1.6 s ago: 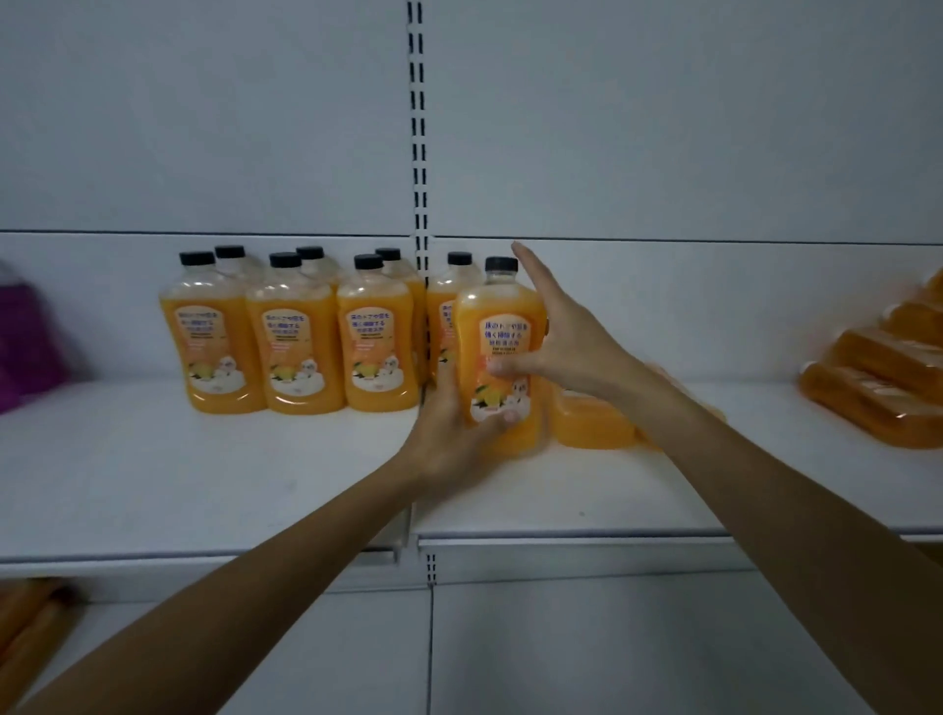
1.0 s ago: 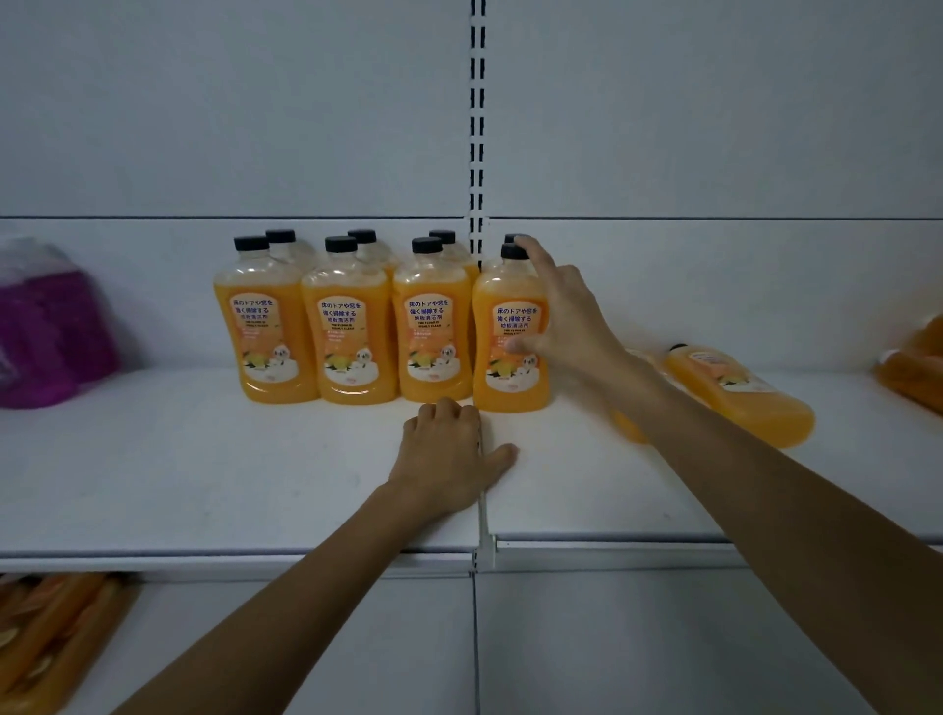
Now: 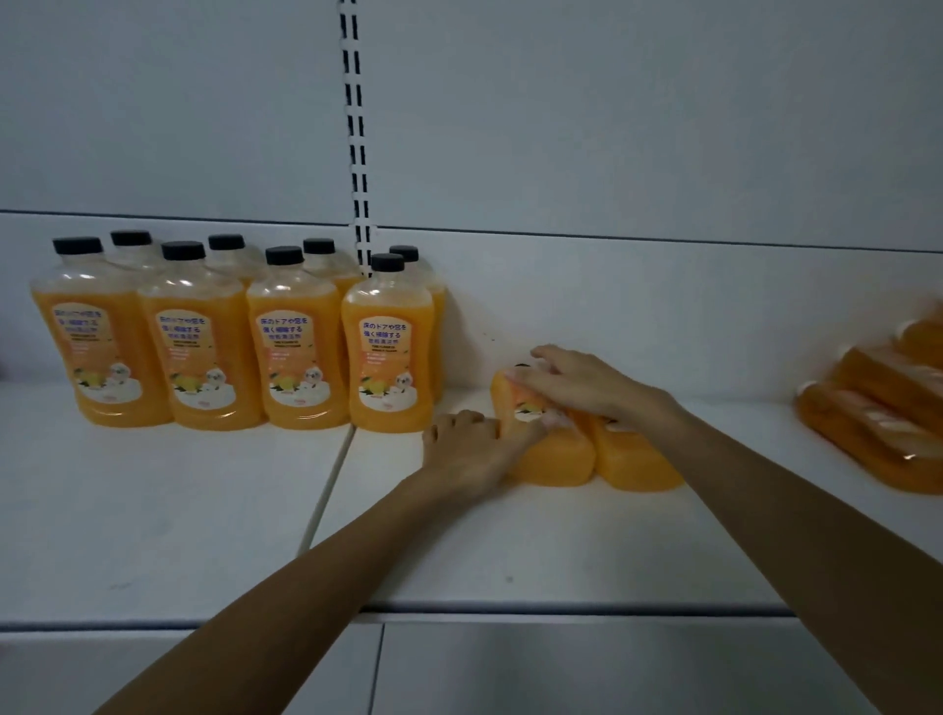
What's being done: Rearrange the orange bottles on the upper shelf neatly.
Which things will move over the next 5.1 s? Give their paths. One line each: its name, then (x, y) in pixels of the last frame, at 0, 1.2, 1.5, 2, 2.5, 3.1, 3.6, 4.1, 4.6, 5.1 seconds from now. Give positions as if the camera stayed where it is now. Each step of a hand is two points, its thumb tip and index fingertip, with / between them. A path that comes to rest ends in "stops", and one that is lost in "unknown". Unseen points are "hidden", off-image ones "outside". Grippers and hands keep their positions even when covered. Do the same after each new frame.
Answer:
orange bottle with black cap: (542, 427) (501, 367) (486, 340) (487, 336) (476, 324) stops
orange bottle with black cap: (634, 448) (634, 448) (634, 448) (634, 448) (650, 432) (564, 396) (489, 357) (488, 353) stops
left hand: (562, 415)/(514, 427) (475, 473)/(449, 458) (474, 469)/(453, 442) (472, 468)/(463, 439) (648, 437)/(581, 454) (557, 475)/(517, 385) (475, 467)/(456, 447) (479, 466)/(459, 448) (601, 433)/(575, 394) outside
right hand: (509, 370)/(528, 359) (495, 375)/(522, 259) (485, 343)/(507, 248) (501, 342)/(527, 259) (606, 380)/(614, 401) (544, 392)/(565, 297) (479, 351)/(501, 276) (486, 346)/(499, 283) (593, 336)/(609, 262) outside

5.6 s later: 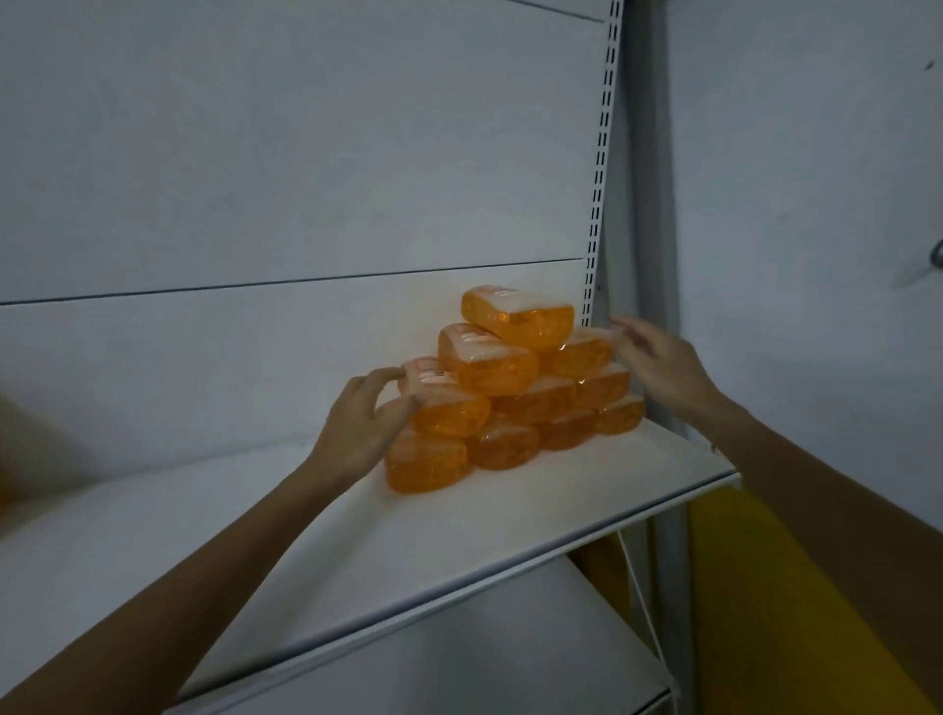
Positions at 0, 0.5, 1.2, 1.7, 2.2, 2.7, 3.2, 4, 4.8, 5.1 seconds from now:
orange bottle with white cap: (519, 315) (519, 315) (440, 325) (232, 351) (237, 353) (246, 257) (546, 308) (583, 344) (575, 340) (575, 340)
orange bottle with white cap: (575, 351) (575, 351) (506, 363) (324, 387) stops
orange bottle with white cap: (598, 383) (598, 383) (534, 396) (369, 432) (370, 422) stops
orange bottle with white cap: (617, 413) (617, 413) (556, 425) (413, 464) (418, 449) stops
orange bottle with white cap: (488, 358) (488, 358) (398, 379) (173, 419) (178, 409) stops
orange bottle with white cap: (532, 398) (532, 398) (453, 417) (265, 459) (265, 444) stops
orange bottle with white cap: (564, 427) (564, 427) (494, 446) (330, 491) stops
orange bottle with white cap: (443, 398) (443, 398) (353, 428) (112, 486) stops
orange bottle with white cap: (502, 442) (502, 442) (424, 466) (219, 523) stops
orange bottle with white cap: (424, 454) (424, 454) (335, 488) (94, 557) (81, 555) stops
left hand: (418, 387)/(407, 365) (403, 395)/(385, 385) (349, 414)/(325, 385) (84, 467)/(94, 440) (145, 315)/(175, 349) (242, 260)/(240, 247) (560, 336)/(516, 287) (583, 415)/(551, 407) (407, 327)/(379, 305) (384, 376)/(296, 354)
right hand: (609, 329)/(609, 315) (595, 347)/(580, 371) (532, 364)/(515, 382) (379, 387)/(372, 411) (297, 275)/(315, 284) (227, 192)/(275, 161) (529, 288)/(518, 227) (569, 348)/(566, 291) (399, 306)/(401, 288) (285, 326)/(310, 363)

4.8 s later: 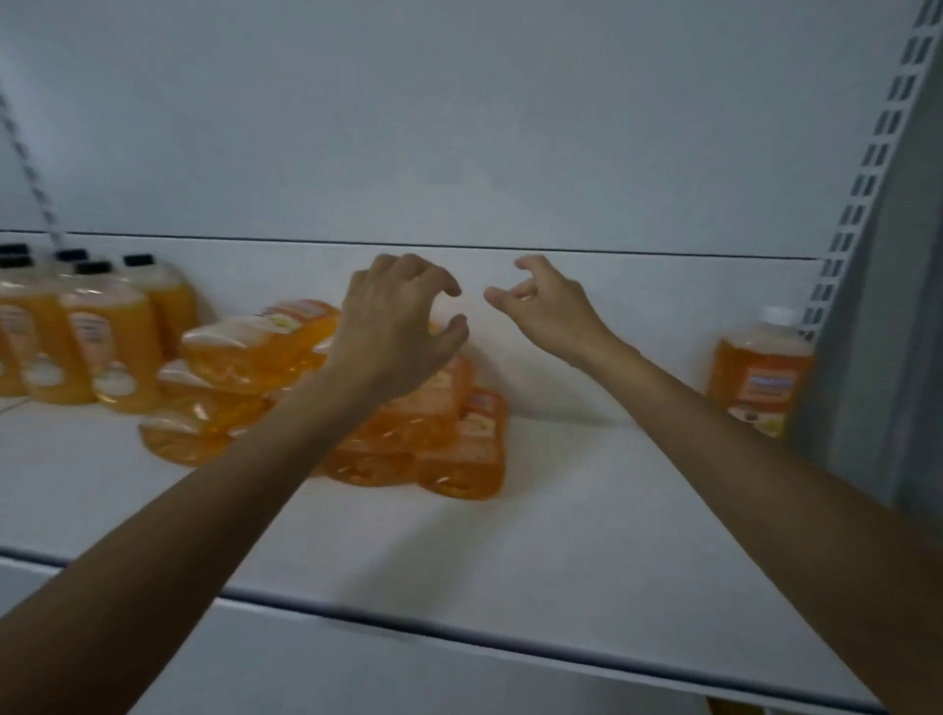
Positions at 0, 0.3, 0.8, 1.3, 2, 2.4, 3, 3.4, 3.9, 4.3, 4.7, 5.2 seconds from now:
orange bottle with white cap: (413, 361) (393, 356) (521, 300) (774, 420) (781, 415) stops
orange bottle with white cap: (424, 407) (424, 407) (424, 407) (424, 407) (424, 407) (424, 407) (425, 399) (452, 360) (675, 378) (664, 401) (663, 382) (652, 375)
left hand: (467, 312)/(452, 280) (424, 362)/(371, 317) (570, 380)/(463, 252) (811, 496)/(744, 420) (787, 527)/(713, 462) (745, 491)/(699, 432) (453, 423)/(406, 354) (466, 440)/(418, 318) (656, 477)/(604, 409) (675, 534)/(641, 493) (675, 533)/(644, 488) (629, 496)/(613, 459)
right hand: (485, 285)/(509, 266) (359, 287)/(406, 328) (492, 259)/(547, 212) (763, 420)/(780, 300) (768, 413)/(805, 317) (775, 373)/(802, 272) (424, 343)/(448, 357) (443, 322)/(475, 310) (650, 375)/(675, 261) (645, 405)/(656, 312) (661, 376)/(656, 293) (616, 348)/(622, 281)

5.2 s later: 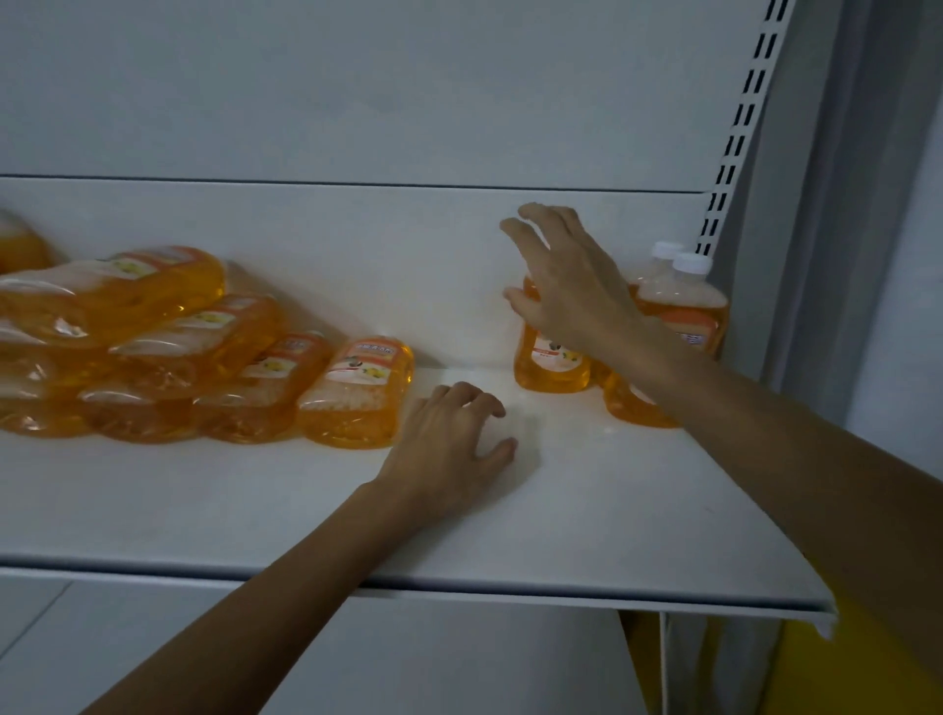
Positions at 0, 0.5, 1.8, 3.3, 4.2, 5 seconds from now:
orange bottle with white cap: (358, 392) (365, 391) (572, 375) (570, 342) stops
orange bottle with white cap: (111, 295) (111, 295) (111, 295) (132, 291) (285, 286) (443, 342)
left hand: (518, 432)/(508, 399) (371, 424)/(358, 360) (554, 469)/(535, 406) (120, 298)/(70, 240) (321, 396)/(234, 224) (442, 469)/(421, 417)
right hand: (507, 286)/(510, 215) (344, 341)/(384, 355) (553, 369)/(577, 255) (167, 237)/(228, 231) (251, 254)/(314, 144) (434, 350)/(429, 237)

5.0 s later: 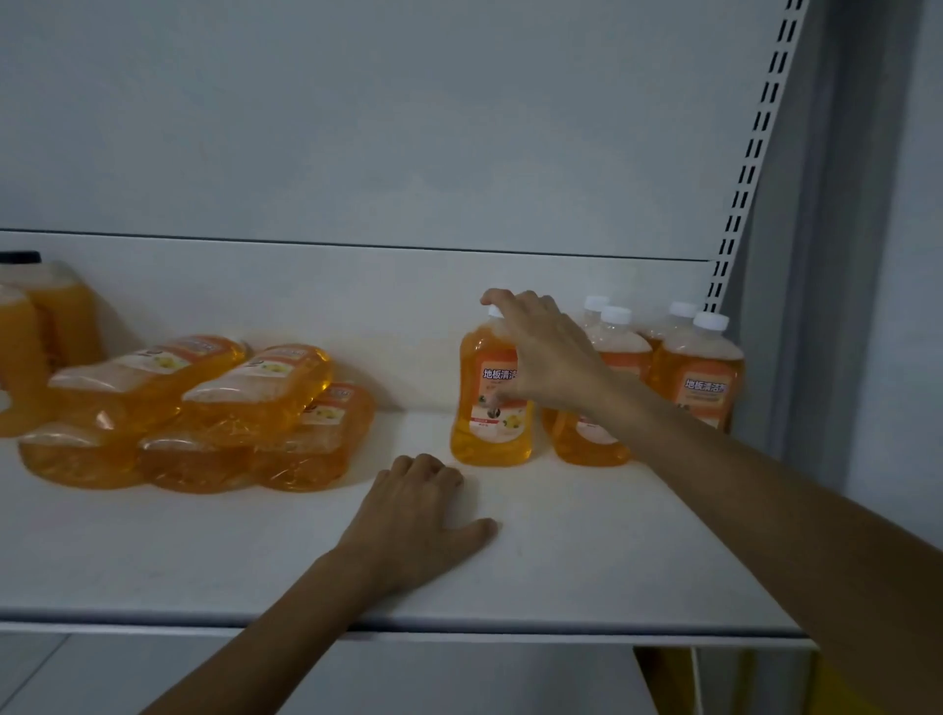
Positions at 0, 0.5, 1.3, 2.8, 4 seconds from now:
orange bottle with white cap: (495, 391) (513, 371) (496, 349) stops
orange bottle with white cap: (258, 392) (258, 392) (264, 388) (521, 404) (506, 385)
left hand: (500, 513)/(468, 463) (492, 503)/(470, 461) (258, 374)/(236, 337) (516, 489)/(492, 437) (339, 440)/(308, 388)
right hand: (483, 399)/(479, 295) (507, 378)/(501, 285) (269, 322)/(320, 311) (506, 408)/(510, 301) (309, 384)/(350, 399)

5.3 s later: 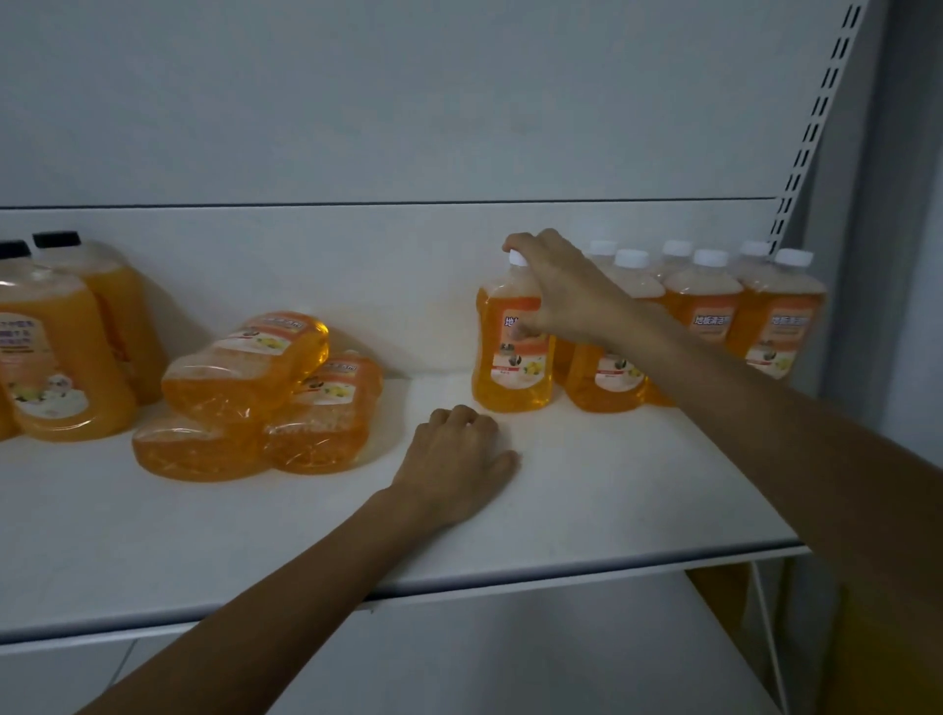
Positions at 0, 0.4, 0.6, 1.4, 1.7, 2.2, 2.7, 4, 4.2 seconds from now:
orange bottle with white cap: (514, 339) (517, 320) (515, 321) (514, 305) stops
orange bottle with white cap: (246, 364) (246, 364) (246, 364) (262, 359) (280, 337) (486, 362) (555, 373) (531, 335) (531, 335)
left hand: (518, 445)/(498, 409) (515, 442)/(497, 413) (515, 445)/(497, 416) (290, 376)/(243, 321) (323, 412)/(242, 290) (520, 424)/(449, 317) (559, 444)/(521, 396) (333, 440)/(304, 376) (345, 433)/(309, 373)
right hand: (505, 330)/(501, 241) (508, 307)/(505, 231) (509, 308)/(505, 228) (257, 312)/(276, 339) (264, 295)/(301, 261) (460, 374)/(461, 239) (535, 391)/(544, 258) (325, 359)/(354, 361) (322, 360)/(342, 385)

